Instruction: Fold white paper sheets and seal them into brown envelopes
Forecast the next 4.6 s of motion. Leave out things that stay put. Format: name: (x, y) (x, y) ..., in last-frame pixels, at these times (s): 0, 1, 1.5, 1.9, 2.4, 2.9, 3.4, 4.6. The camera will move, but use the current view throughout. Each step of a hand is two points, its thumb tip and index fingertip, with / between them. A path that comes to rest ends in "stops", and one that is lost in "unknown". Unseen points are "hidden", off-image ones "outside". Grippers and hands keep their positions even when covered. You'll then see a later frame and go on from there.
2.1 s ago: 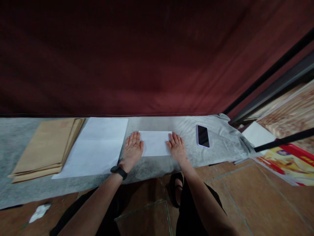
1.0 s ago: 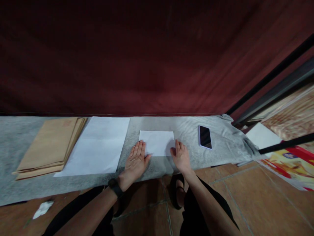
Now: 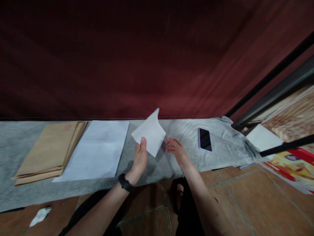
folded white paper sheet: (150, 134) (152, 147) stops
left hand: (144, 139)/(148, 135) (160, 159)/(156, 146) (155, 155)/(154, 145) (149, 149)/(149, 140) (142, 148)/(140, 138) (146, 154)/(145, 141) (154, 166)/(154, 152) (151, 155)/(149, 144)

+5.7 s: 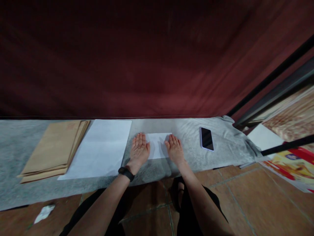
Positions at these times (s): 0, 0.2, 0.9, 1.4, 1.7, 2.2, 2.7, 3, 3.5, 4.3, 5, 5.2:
left hand: (148, 144)/(144, 136) (154, 146)/(154, 137) (152, 143)/(149, 134) (146, 143)/(141, 135) (150, 147)/(146, 137) (154, 159)/(154, 146) (149, 158)/(146, 146) (145, 157)/(141, 146) (154, 169)/(157, 155) (151, 165)/(144, 152) (156, 159)/(157, 147) (155, 158)/(156, 146)
right hand: (166, 143)/(169, 136) (160, 142)/(162, 135) (159, 142)/(162, 134) (167, 143)/(171, 136) (166, 146)/(169, 137) (157, 159)/(159, 147) (164, 158)/(168, 147) (168, 158)/(172, 147) (157, 168)/(157, 155) (164, 164)/(170, 151) (157, 157)/(158, 147) (157, 156)/(159, 146)

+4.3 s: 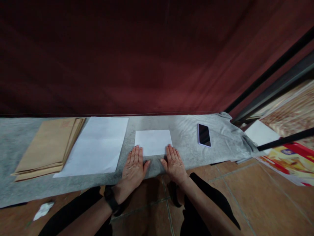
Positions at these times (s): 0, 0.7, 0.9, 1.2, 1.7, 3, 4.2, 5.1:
left hand: (148, 161)/(141, 149) (153, 156)/(154, 143) (152, 154)/(153, 142) (151, 151)/(148, 140) (152, 148)/(153, 138) (152, 154)/(152, 144) (145, 138)/(142, 135) (143, 147)/(149, 140)
right hand: (161, 160)/(167, 148) (154, 154)/(155, 144) (154, 152)/(156, 143) (157, 151)/(159, 141) (153, 145)/(153, 138) (159, 135)/(158, 131) (168, 130)/(169, 132) (163, 140)/(160, 139)

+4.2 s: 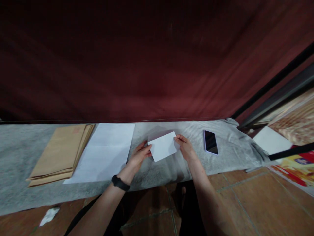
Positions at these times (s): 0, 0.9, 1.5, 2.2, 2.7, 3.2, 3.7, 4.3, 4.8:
folded white paper sheet: (162, 146) (158, 145) (157, 150) (156, 147) stops
left hand: (152, 145)/(149, 142) (149, 154)/(155, 147) (152, 174)/(159, 165) (150, 156)/(148, 159) (149, 149)/(147, 145) (146, 148)/(148, 145) (145, 145)/(147, 142) stops
right hand: (175, 138)/(176, 139) (170, 147)/(167, 146) (172, 164)/(165, 159) (168, 151)/(168, 154) (166, 147)/(166, 144) (166, 144)/(167, 140) stops

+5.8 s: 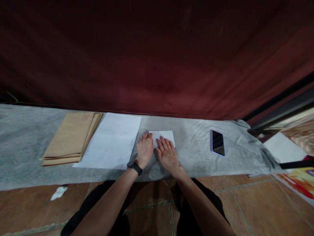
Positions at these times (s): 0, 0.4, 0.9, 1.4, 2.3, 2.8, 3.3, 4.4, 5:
left hand: (151, 139)/(152, 136) (165, 148)/(161, 137) (164, 155)/(159, 141) (161, 154)/(152, 140) (158, 146)/(158, 136) (159, 143)/(153, 134) (156, 143)/(151, 133) (159, 155)/(157, 143) (160, 149)/(161, 139)
right hand: (158, 150)/(158, 140) (161, 151)/(158, 140) (167, 148)/(168, 139) (173, 148)/(174, 140) (160, 146)/(160, 138) (164, 143)/(167, 134) (170, 142)/(172, 134) (164, 154)/(166, 143) (161, 146)/(162, 138)

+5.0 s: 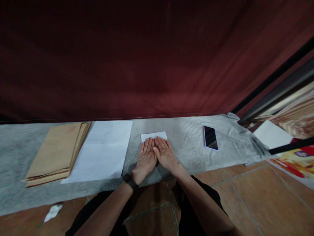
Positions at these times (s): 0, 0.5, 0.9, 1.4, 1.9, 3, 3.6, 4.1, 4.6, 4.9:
folded white paper sheet: (154, 141) (154, 141) (154, 141) (154, 141) (154, 141) (156, 142) (165, 133) (155, 142) stops
left hand: (153, 152)/(154, 141) (150, 147)/(147, 138) (152, 146)/(152, 136) (151, 145)/(150, 136) (147, 145)/(143, 136) (146, 143)/(143, 136) (152, 143)/(150, 136) (144, 145)/(139, 131) (143, 145)/(146, 134) (160, 157)/(161, 146)
right hand: (154, 149)/(155, 140) (157, 144)/(159, 136) (156, 141)/(156, 135) (155, 142)/(156, 135) (162, 143)/(164, 134) (153, 154)/(154, 141) (171, 135)/(163, 133) (167, 143)/(168, 141) (168, 148)/(168, 141) (162, 149)/(160, 144)

